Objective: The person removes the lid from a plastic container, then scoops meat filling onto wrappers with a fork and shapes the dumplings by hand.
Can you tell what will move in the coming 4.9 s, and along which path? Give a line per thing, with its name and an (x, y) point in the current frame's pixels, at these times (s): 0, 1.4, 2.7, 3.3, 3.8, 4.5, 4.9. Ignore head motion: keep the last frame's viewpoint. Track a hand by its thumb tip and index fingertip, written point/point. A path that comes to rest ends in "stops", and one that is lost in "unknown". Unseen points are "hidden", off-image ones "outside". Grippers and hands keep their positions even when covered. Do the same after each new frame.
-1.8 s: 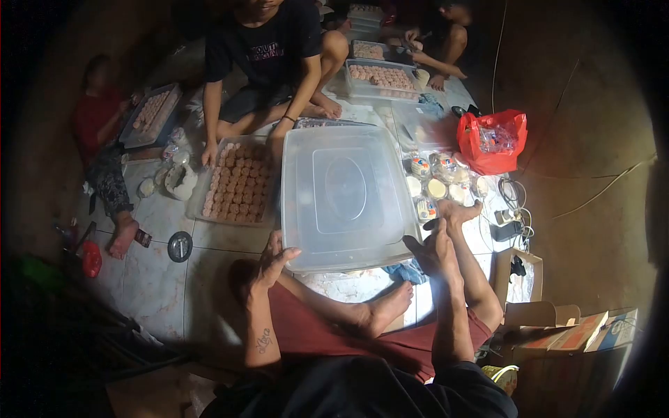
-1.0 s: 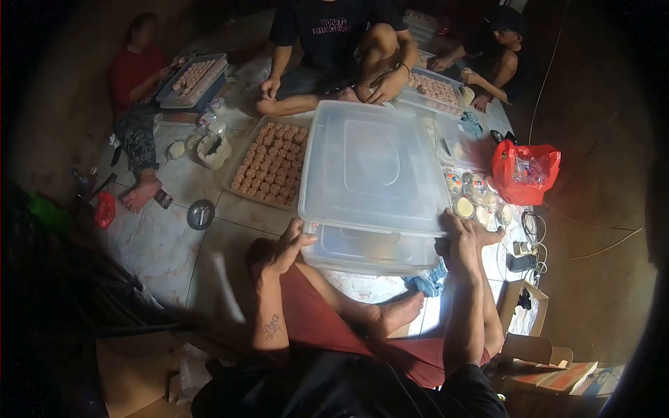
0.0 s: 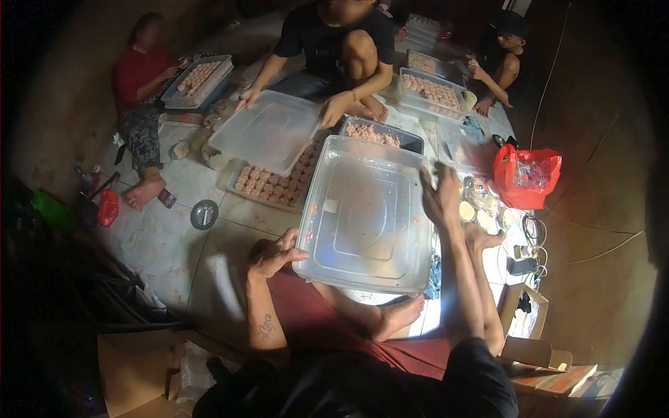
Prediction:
clear plastic container: (366, 214) (349, 178) (273, 143) (275, 152) (276, 146) stops
dumpling wrapper with meat filling: hidden hidden hidden hidden hidden (385, 247) (359, 243)
left hand: (305, 255)/(307, 234) (243, 229)/(245, 218) (218, 150)/(228, 152) (216, 161)/(222, 171) (386, 267)/(387, 260) (380, 243)/(377, 246) (364, 231)/(364, 230)
right hand: (426, 169)/(434, 164) (457, 194)/(429, 187) (317, 161)/(321, 149) (316, 173)/(316, 168) (415, 218)/(420, 214) (387, 208)/(387, 202) (375, 186)/(377, 185)

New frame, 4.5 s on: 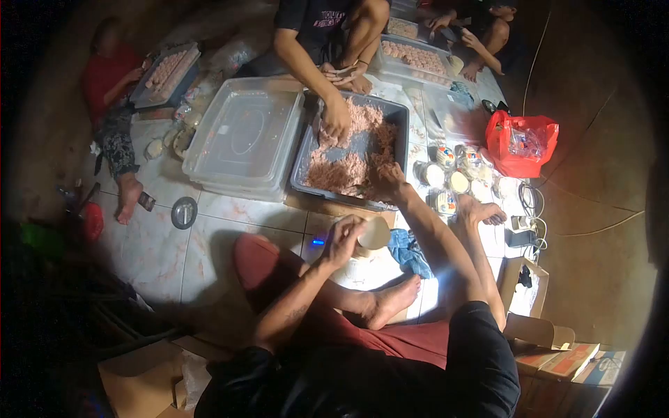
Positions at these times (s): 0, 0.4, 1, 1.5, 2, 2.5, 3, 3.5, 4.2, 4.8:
metal fork: hidden (352, 168) (346, 172) (368, 166) (369, 230) (381, 249) (378, 237) (381, 226) (395, 188) (378, 226)
dumpling wrapper with meat filling: (373, 232) (345, 227) (331, 216) (343, 219) (345, 221) (340, 228) (348, 236) (353, 227) stops
left hand: (367, 228)/(365, 231) (349, 215)/(350, 213) (330, 197)/(322, 202) (336, 199)/(351, 205) (317, 190)/(366, 187) (308, 198)/(358, 193) (331, 211)/(360, 215) (360, 225)/(366, 201) (362, 225)/(375, 208) (327, 189)/(374, 207)
right hand: (373, 186)/(372, 179) (357, 164)/(360, 162) (353, 171)/(353, 167) (382, 172)/(381, 168) (377, 241)/(369, 229) (389, 263)/(379, 250) (397, 252)/(397, 251) (395, 241)/(395, 235) (409, 209)/(408, 204) (392, 231)/(388, 223)

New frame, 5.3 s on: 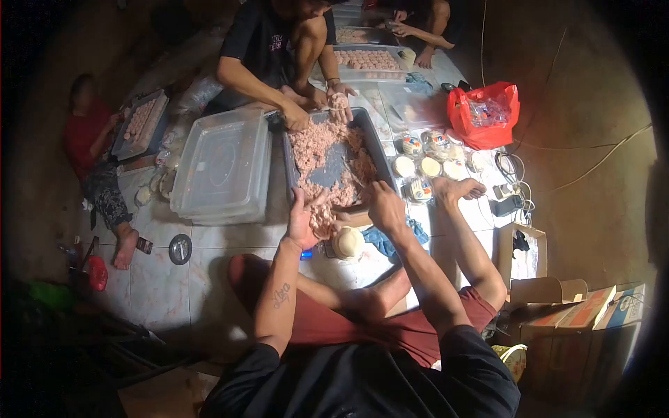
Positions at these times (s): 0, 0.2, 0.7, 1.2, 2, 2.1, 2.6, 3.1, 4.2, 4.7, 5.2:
gray tub of meat filling: (337, 162) (343, 163) (338, 153) (327, 154) stops
metal fork: (359, 181) (359, 186) (403, 172) (376, 172) (343, 236) (344, 234) (341, 231) (342, 241) (334, 237) (338, 250) (347, 253)
dumpling wrapper with meat filling: (322, 222) (323, 224) (314, 248) (294, 228) (319, 238) (319, 239) (333, 248) (315, 228) (311, 232) (302, 233) (309, 241)
left hand: (291, 186)/(331, 187) (290, 189)/(335, 188) (299, 215)/(331, 228) (268, 202)/(289, 199) (286, 215)/(333, 219) (288, 217)/(334, 222) (303, 217)/(328, 210) (332, 236)/(332, 227) (339, 234)/(326, 224) (332, 245)/(314, 228) (331, 249)/(320, 231)
right hand: (375, 192)/(374, 192) (376, 197)/(375, 194) (398, 177)/(407, 170) (379, 183)/(383, 183) (359, 243)/(346, 236) (362, 241)/(349, 234) (337, 245)/(336, 243) (348, 251)/(341, 254) (340, 253)/(335, 250) (345, 265)/(336, 267) (353, 266)/(345, 265)

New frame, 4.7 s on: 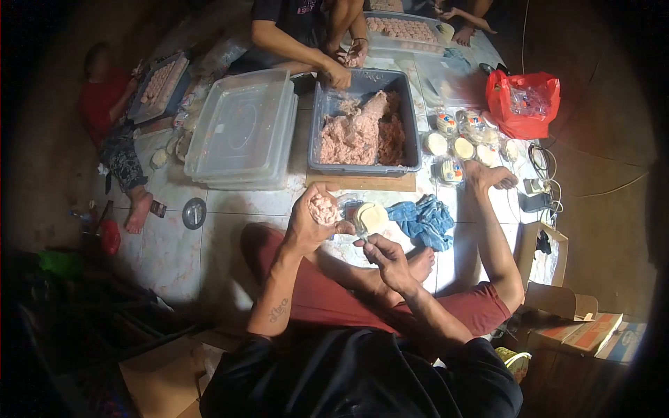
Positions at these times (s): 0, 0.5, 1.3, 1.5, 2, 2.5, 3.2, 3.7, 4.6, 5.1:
gray tub of meat filling: (365, 121) (365, 121) (365, 121) (365, 121) (365, 121) (365, 121) (365, 121) (365, 121) (351, 123) (341, 120)
metal fork: (361, 229) (370, 232) (365, 224) (360, 221) (358, 225) (375, 220) (378, 221) (388, 207) (402, 188) (408, 179)
dumpling wrapper with meat filling: (323, 209) (330, 217) (342, 223) (341, 220) (339, 220) (332, 222) (334, 213) (318, 209) (293, 174) (312, 196)
left hand: (355, 225)/(337, 204) (354, 228)/(343, 207) (358, 228)/(354, 214) (356, 226)/(350, 215) (358, 228)/(349, 216) (358, 233)/(351, 213) (358, 222)/(345, 210) (343, 220)/(326, 213) (301, 165)/(298, 167) (328, 200)/(314, 193)
right hand: (366, 246)/(356, 247) (375, 247)/(366, 245) (390, 236)/(381, 224) (388, 234)/(381, 225) (379, 236)/(375, 232) (388, 233)/(388, 228) (382, 233)/(381, 228) (389, 215)/(389, 210) (414, 166)/(412, 168) (405, 183)/(413, 173)

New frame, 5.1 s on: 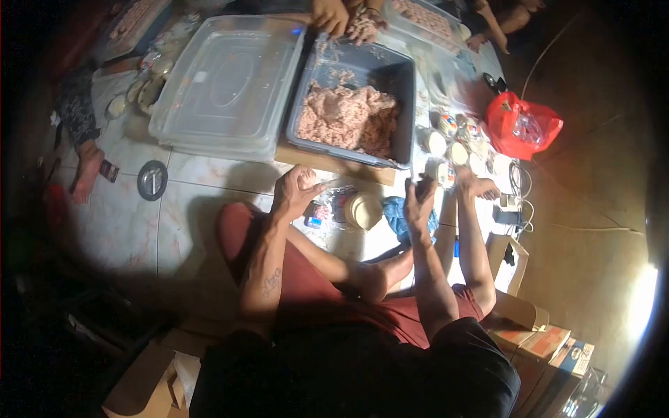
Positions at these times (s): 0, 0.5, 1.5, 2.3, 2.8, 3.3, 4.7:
metal fork: (411, 178) (386, 181) (378, 191) (378, 191) (378, 191) (394, 201) (359, 118)
dumpling wrapper with meat filling: (306, 179) (321, 182) (256, 137) (258, 130) stops
left hand: (327, 188)/(310, 175) (325, 179)/(328, 181) (315, 166)/(312, 169) (297, 157)/(317, 162) (330, 182)/(320, 175) (341, 192)/(334, 190) (325, 159)/(330, 160)
right hand: (411, 183)/(421, 175) (371, 198)/(374, 190) (251, 135)/(242, 127) (288, 127)/(284, 117) (260, 129)/(258, 124) (386, 185)/(381, 183) (362, 106)/(361, 99)

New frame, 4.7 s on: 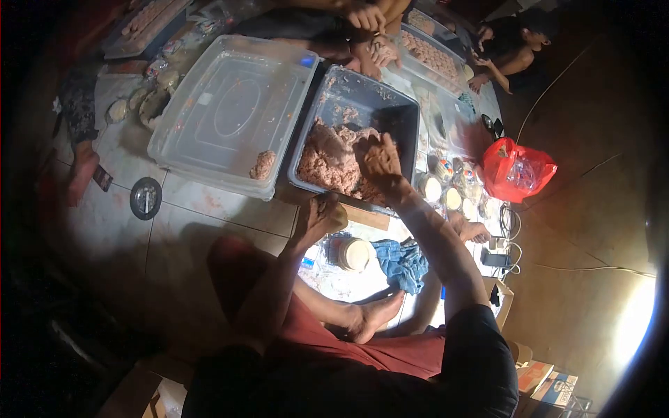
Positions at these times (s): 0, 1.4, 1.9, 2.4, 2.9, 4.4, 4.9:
metal fork: (361, 162) (377, 229) (367, 250) (360, 165) (357, 181) (370, 265) (364, 268)
dumpling wrapper with meat filling: (333, 216) (378, 224) (349, 244) (334, 248) (331, 245) (365, 297) (350, 261)
left hand: (322, 199)/(327, 199) (325, 203)/(382, 206) (317, 212)/(365, 223) (318, 222)/(343, 232) (307, 215)/(342, 222) (374, 306)/(385, 288) (377, 274)/(365, 264)
right hand: (366, 152)/(366, 145) (391, 251)/(391, 242) (398, 279)/(394, 273) (374, 173)/(375, 171) (383, 184)/(386, 179) (387, 298)/(381, 276) (380, 287)/(376, 281)

